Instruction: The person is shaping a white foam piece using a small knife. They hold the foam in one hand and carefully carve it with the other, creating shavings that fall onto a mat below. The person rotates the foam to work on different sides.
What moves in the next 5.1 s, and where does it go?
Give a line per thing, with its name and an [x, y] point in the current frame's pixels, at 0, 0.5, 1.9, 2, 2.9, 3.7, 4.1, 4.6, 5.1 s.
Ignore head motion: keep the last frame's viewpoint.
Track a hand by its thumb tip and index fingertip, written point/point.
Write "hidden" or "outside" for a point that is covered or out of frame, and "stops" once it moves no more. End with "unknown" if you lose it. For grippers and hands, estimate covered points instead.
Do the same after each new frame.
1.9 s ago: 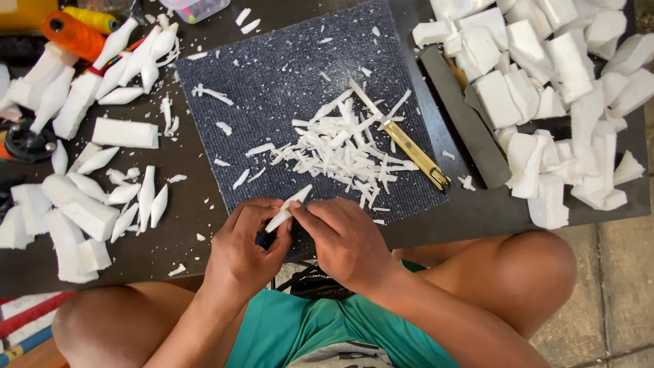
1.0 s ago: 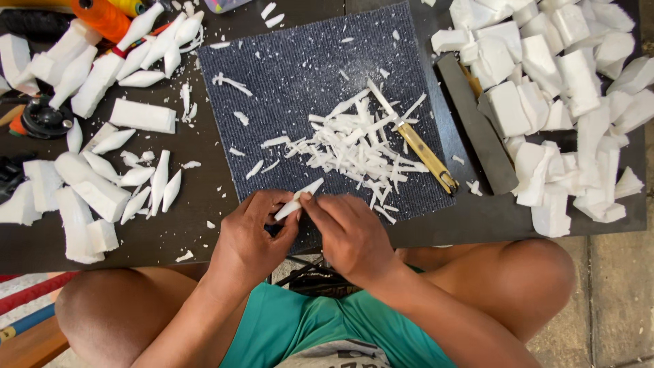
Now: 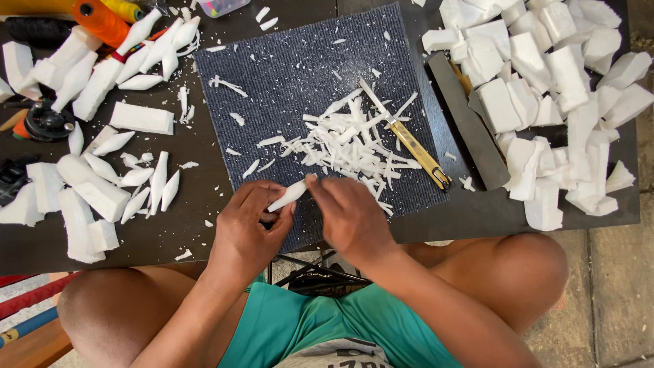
right hand: [324, 201]/[307, 185] [318, 204]/[303, 190] [324, 189]/[311, 169] [315, 205]/[301, 187] [310, 210]/[294, 199] [325, 189]/[311, 172] [319, 188]/[308, 175] [320, 199]/[302, 191] [319, 200]/[298, 193]

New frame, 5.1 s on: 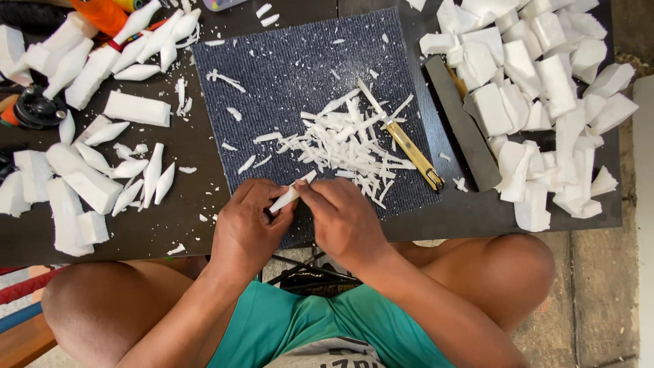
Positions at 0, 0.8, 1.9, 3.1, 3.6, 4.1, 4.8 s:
right hand: [318, 199]/[297, 191] [312, 205]/[292, 197] [332, 182]/[315, 167] [332, 192]/[309, 175] [332, 189]/[311, 171] [319, 198]/[301, 183] [333, 186]/[315, 169]

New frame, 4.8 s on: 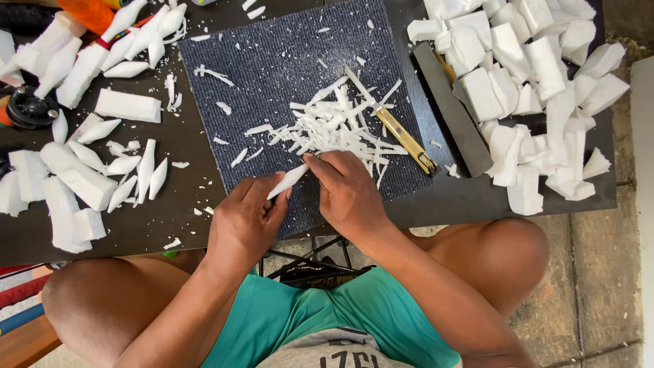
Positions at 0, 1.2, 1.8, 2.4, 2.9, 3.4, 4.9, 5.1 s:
right hand: [326, 176]/[307, 159] [317, 187]/[295, 172] [312, 193]/[289, 180] [325, 174]/[306, 160] [316, 185]/[293, 175] [318, 184]/[298, 171] [328, 175]/[307, 160] [321, 186]/[298, 172]

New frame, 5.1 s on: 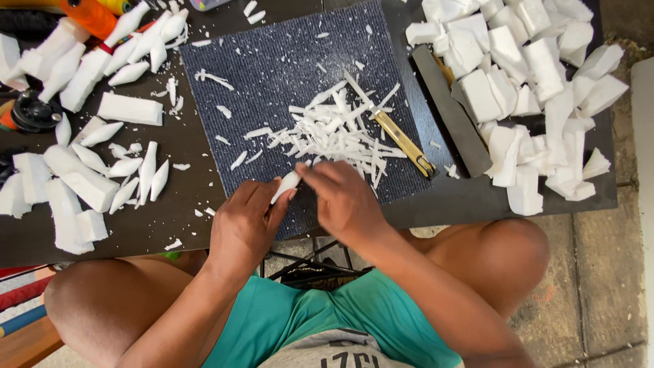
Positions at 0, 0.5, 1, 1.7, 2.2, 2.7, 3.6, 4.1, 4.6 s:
small gray sandpaper piece: hidden [314, 167] [324, 166] [337, 169] [334, 178] [316, 184] hidden hidden hidden
left hand: [286, 194]/[278, 187] [287, 196]/[279, 185] [287, 196]/[279, 185] [286, 195]/[283, 177] [288, 197]/[288, 179] stops
right hand: [320, 186]/[297, 172] [325, 172]/[319, 167] [334, 171]/[333, 166] [342, 173]/[343, 159] [335, 182]/[334, 157] [323, 182]/[321, 174] [318, 186]/[305, 174] [317, 186]/[305, 178] [326, 180]/[312, 172]

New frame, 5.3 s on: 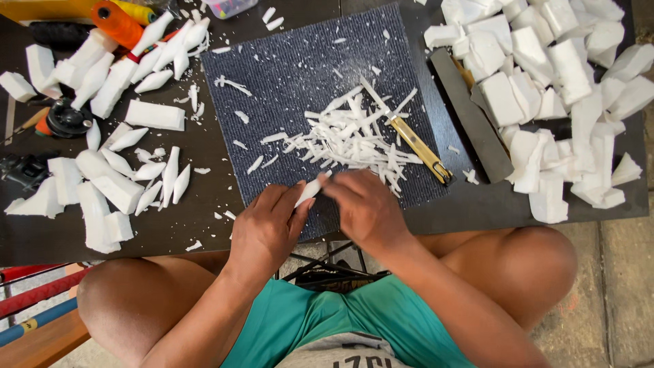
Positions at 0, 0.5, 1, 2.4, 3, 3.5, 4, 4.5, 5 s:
right hand: [342, 194]/[323, 189] [334, 198]/[315, 192] [320, 200]/[305, 199] [338, 195]/[316, 186] [345, 181]/[326, 173] [346, 184]/[326, 174] [337, 192]/[314, 182] [338, 188]/[316, 177] [342, 184]/[323, 170]

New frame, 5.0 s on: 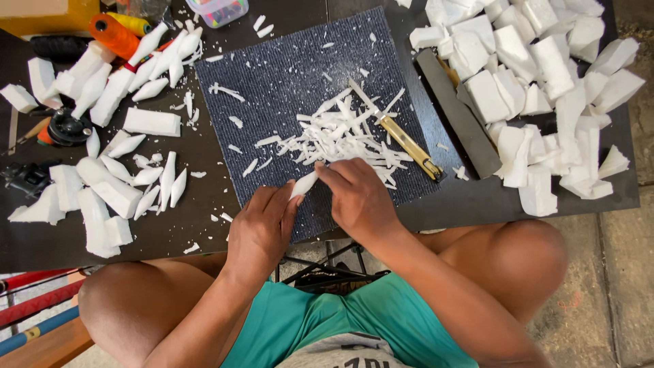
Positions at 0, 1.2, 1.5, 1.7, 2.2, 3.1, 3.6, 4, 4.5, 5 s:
right hand: [336, 184]/[317, 170] [336, 180]/[318, 166] [332, 182]/[316, 167] [330, 179]/[316, 164] [326, 176]/[317, 165] [332, 177]/[321, 163] [338, 184]/[321, 176] [336, 187]/[317, 176] [320, 183]/[315, 175] [331, 179]/[320, 174]

